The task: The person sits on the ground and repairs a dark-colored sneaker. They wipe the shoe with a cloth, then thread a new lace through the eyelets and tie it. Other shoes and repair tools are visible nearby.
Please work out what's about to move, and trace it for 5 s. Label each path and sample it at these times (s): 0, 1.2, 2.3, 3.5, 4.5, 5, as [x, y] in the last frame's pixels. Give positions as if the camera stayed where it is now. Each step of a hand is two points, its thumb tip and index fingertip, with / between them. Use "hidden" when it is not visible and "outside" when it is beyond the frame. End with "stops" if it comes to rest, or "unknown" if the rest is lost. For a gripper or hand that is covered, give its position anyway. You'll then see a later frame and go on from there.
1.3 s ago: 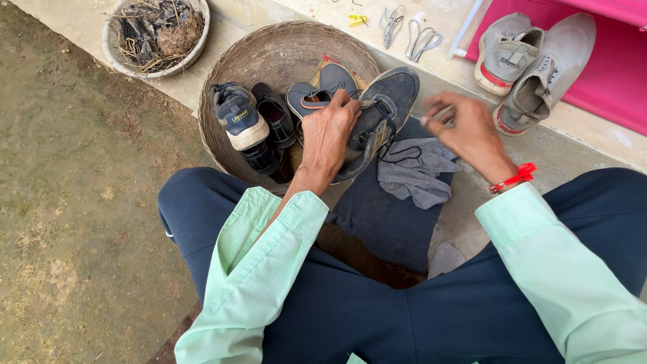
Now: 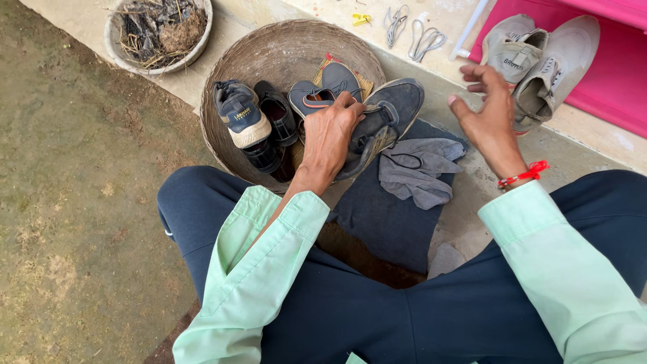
dark gray sneaker: [378, 123] [379, 137] [389, 146] [375, 99] [369, 120] [369, 127]
black shoelace: [400, 159] [417, 127] [401, 133] hidden [396, 159] [395, 158]
left hand: [362, 116]/[361, 109] [369, 129]/[367, 125] [375, 126]/[378, 121] [383, 117]/[371, 98] [380, 140]/[373, 130] [379, 146]/[374, 131]
right hand: [451, 99]/[460, 77] [448, 100]/[451, 99] [413, 182]/[395, 107] [405, 137]/[414, 65] [401, 137]/[402, 122] [392, 147]/[402, 139]

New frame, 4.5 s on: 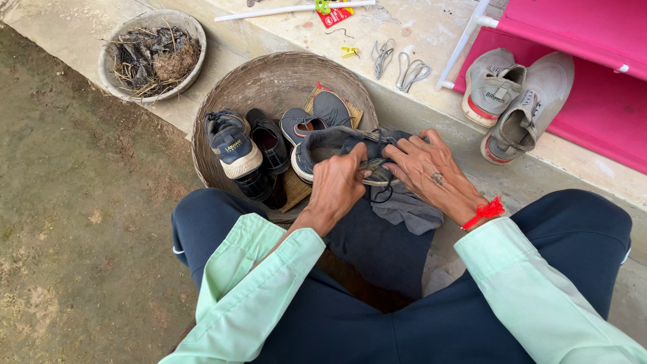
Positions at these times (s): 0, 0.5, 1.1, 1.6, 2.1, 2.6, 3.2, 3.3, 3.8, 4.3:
black shoelace: [382, 190] [381, 189] [379, 187] [381, 188] [383, 189] [381, 184] [378, 184] [379, 184] [380, 158] [364, 168]
left hand: [367, 170]/[360, 161] [367, 176]/[361, 162] [366, 174]/[362, 158] [366, 173]/[364, 160] [363, 171]/[361, 159] [361, 165]/[358, 151] [365, 168]/[362, 154] [365, 167]/[363, 154] [364, 168]/[362, 155] [358, 162]/[356, 149]
right hand: [387, 168]/[388, 154] [379, 177]/[388, 169] [380, 177]/[390, 173] [380, 180]/[387, 179] [379, 179]/[387, 182] [380, 182]/[386, 178] [380, 173]/[384, 170] [380, 172]/[382, 170] [380, 177]/[382, 172] [374, 186]/[378, 177]

